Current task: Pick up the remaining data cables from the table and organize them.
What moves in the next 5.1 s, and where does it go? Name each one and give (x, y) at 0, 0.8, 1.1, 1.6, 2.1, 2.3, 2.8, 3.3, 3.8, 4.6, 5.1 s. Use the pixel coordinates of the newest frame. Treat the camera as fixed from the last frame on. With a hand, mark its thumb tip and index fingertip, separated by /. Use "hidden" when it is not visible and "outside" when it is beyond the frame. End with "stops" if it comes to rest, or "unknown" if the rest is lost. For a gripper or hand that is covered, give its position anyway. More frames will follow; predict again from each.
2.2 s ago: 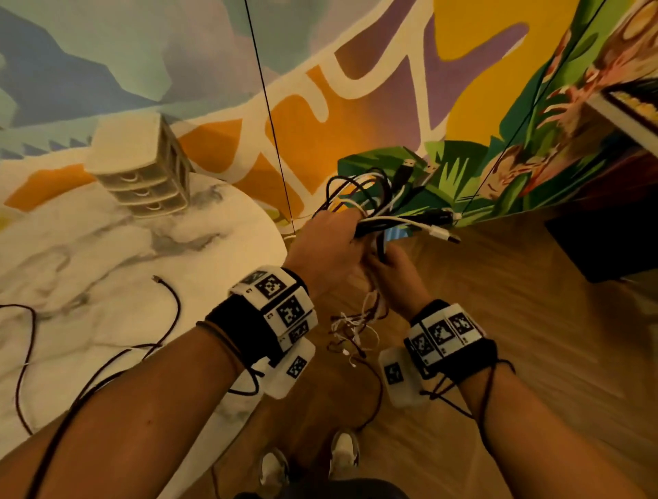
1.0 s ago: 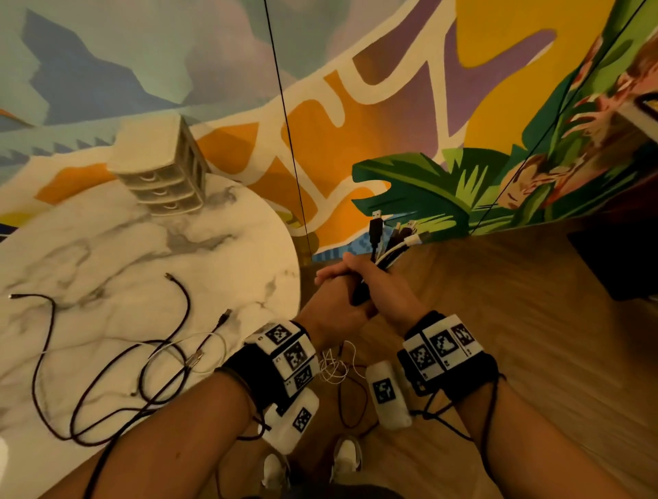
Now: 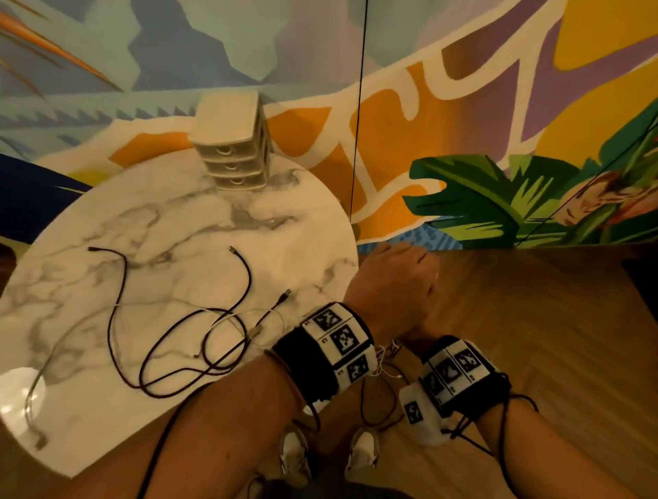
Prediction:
bundle of black and white cables: (387, 358) (369, 332) (361, 339) (322, 322) (323, 318) (324, 315) (342, 308) (379, 303) (336, 298) (358, 314) (383, 325)
thick black cable: (195, 324) (195, 324) (201, 320) (202, 328) (221, 310) (219, 308) (204, 328) (231, 336) (274, 267) (242, 283) (252, 248)
left hand: (433, 272)/(423, 279) (349, 288)/(348, 278) (236, 350)/(229, 347) (290, 324)/(289, 330) (302, 291)/(305, 296) (312, 283)/(315, 286) (336, 281)/(336, 276) (271, 375)/(271, 377) (270, 264)/(259, 270) (169, 285)/(177, 288) (227, 297)/(231, 313)
right hand: (381, 284)/(367, 285) (355, 301)/(340, 313) (348, 315)/(324, 322) (297, 301)/(277, 309) (301, 300)/(291, 329) (302, 300)/(303, 323) (319, 292)/(308, 309) (358, 275)/(362, 324) (311, 271)/(286, 311) (356, 268)/(327, 271) (394, 266)/(359, 271)

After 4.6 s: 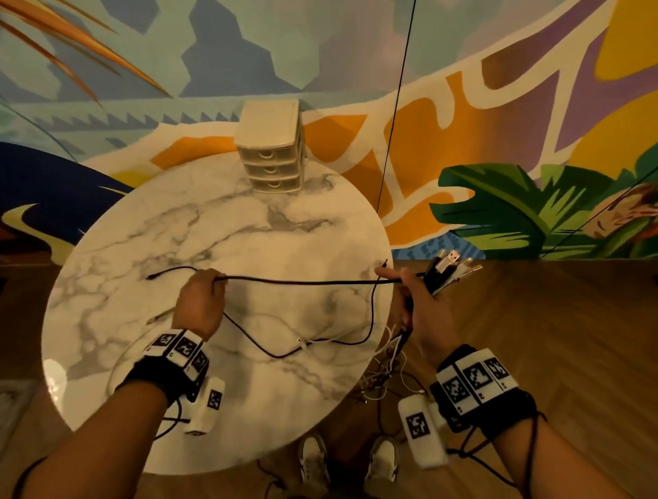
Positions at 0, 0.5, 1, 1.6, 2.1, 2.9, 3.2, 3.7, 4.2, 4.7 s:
bundle of black and white cables: (411, 314) (437, 325) (468, 360) (460, 368) (536, 359) (601, 395) (616, 355) (613, 308) (565, 317) (606, 304)
thick black cable: (288, 281) (310, 251) (355, 332) (349, 332) (508, 318) (565, 393) hidden hidden hidden hidden
left hand: (219, 280)/(225, 283) (279, 293)/(281, 309) (306, 334)/(299, 319) (268, 325)/(254, 320) (447, 321)/(441, 349) (471, 352)/(466, 322) (625, 367)/outside outside outside (647, 326)/(585, 324)
right hand: (409, 269)/(379, 271) (448, 268)/(412, 271) (470, 307)/(432, 321) (460, 313)/(424, 327) (574, 293)/(523, 300) (626, 328)/(571, 337) (629, 292)/(606, 294) (525, 340)/(531, 347) (504, 357)/(512, 378) (572, 310)/(579, 332)

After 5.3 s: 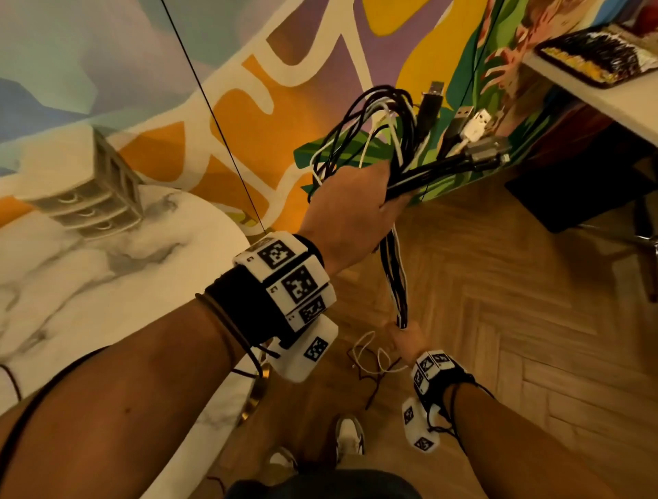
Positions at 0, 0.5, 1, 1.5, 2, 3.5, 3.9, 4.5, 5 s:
bundle of black and white cables: (391, 196) (373, 161) (375, 205) (308, 233) (365, 243) (307, 305) (304, 338) (285, 359) (209, 373)
white cable: (69, 380) (69, 380) (69, 380) (69, 380) (69, 380) (69, 380) (69, 380) (70, 372) (65, 348)
left hand: (416, 181)/(400, 184) (399, 134)/(382, 137) (394, 208)/(379, 210) (310, 131)/(308, 172) (386, 252)/(392, 231) (295, 280)/(295, 257) (209, 400)/(210, 396) (236, 393)/(234, 380) (142, 298)/(162, 298)
right hand: (384, 322)/(391, 338) (385, 327)/(390, 326) (345, 250)/(343, 237) (389, 302)/(396, 311) (371, 222)/(349, 219) (292, 287)/(276, 310) (289, 329)/(265, 334) (271, 332)/(257, 356) (184, 373)/(182, 411)

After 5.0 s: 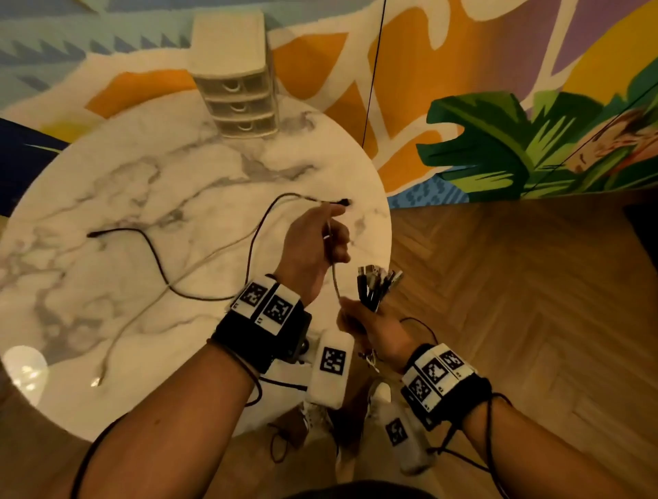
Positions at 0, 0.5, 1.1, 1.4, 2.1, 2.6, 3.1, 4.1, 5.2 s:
bundle of black and white cables: (372, 303) (382, 276) (377, 282) (397, 270) (448, 282) (464, 289) (460, 286) (463, 287) (599, 298)
white cable: (252, 235) (345, 197) (327, 223) (305, 340) (174, 367) (227, 380) (245, 375) (475, 226) (544, 258)
left hand: (333, 209)/(349, 215) (320, 303)/(311, 315) (340, 237)/(342, 274) (354, 303)/(336, 325) (402, 207)/(412, 220) (449, 222)/(456, 203) (490, 201)/(501, 162) (443, 248)/(434, 271) (441, 293)/(426, 281)
right hand: (342, 295)/(344, 331) (391, 196)/(368, 221) (369, 225)/(335, 251) (392, 189)/(379, 214) (417, 219)/(430, 270) (441, 241)/(457, 293) (438, 233)/(440, 272) (445, 199)/(413, 235) (637, 196)/(577, 230)

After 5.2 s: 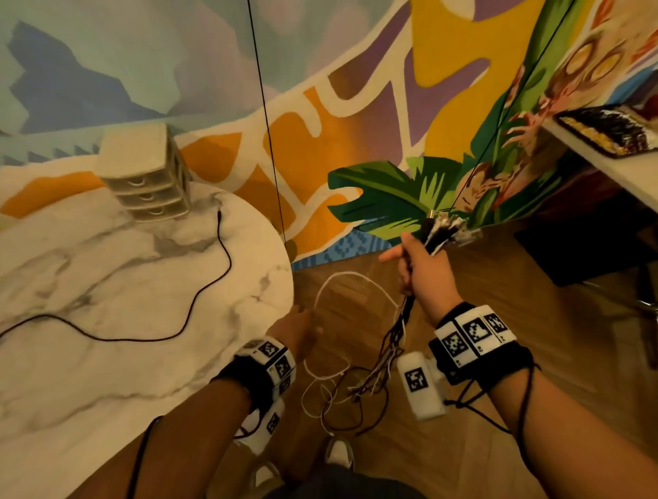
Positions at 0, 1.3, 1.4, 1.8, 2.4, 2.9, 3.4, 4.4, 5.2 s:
bundle of black and white cables: (406, 307) (336, 219) (355, 215) (376, 208) (382, 160) (362, 124) (335, 125) (357, 149) (341, 223)
left hand: (322, 328)/(314, 320) (370, 137)/(339, 154) (366, 163)/(342, 172) (384, 202)/(364, 229) (405, 121)/(387, 149) (385, 56)/(370, 93) (349, 59)/(346, 89) (371, 115)/(361, 143) (358, 167)/(353, 197)
right hand: (406, 231)/(382, 260) (367, 305)/(378, 316) (368, 291)/(377, 301) (361, 225)/(371, 235) (374, 286)/(383, 294) (376, 270)/(385, 286) (378, 286)/(391, 300) (385, 251)/(378, 239) (371, 279)/(367, 283)

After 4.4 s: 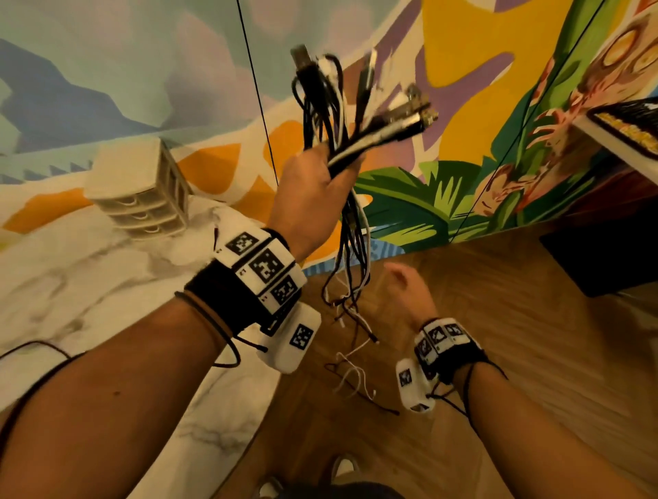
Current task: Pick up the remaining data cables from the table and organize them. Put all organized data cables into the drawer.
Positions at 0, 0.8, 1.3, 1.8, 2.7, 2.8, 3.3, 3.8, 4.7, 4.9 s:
bundle of black and white cables: (344, 185) (328, 267) (362, 303) (310, 326) (284, 340) (287, 338) (287, 348) (289, 355) (295, 348) (283, 342)
thin black cable: (62, 352) (62, 352) (62, 352) (118, 375) (59, 430) (49, 438) outside outside (49, 455) (44, 453)
left hand: (359, 147)/(350, 177) (349, 202)/(342, 238) unknown
right hand: (388, 282)/(380, 267) (373, 309)/(369, 312) (337, 276)/(316, 301) (302, 282)/(313, 312) (269, 318)/(275, 342) (271, 319)/(278, 343) (272, 330)/(277, 359) (269, 345)/(266, 359) (279, 339)/(265, 344) (265, 327)/(253, 340)

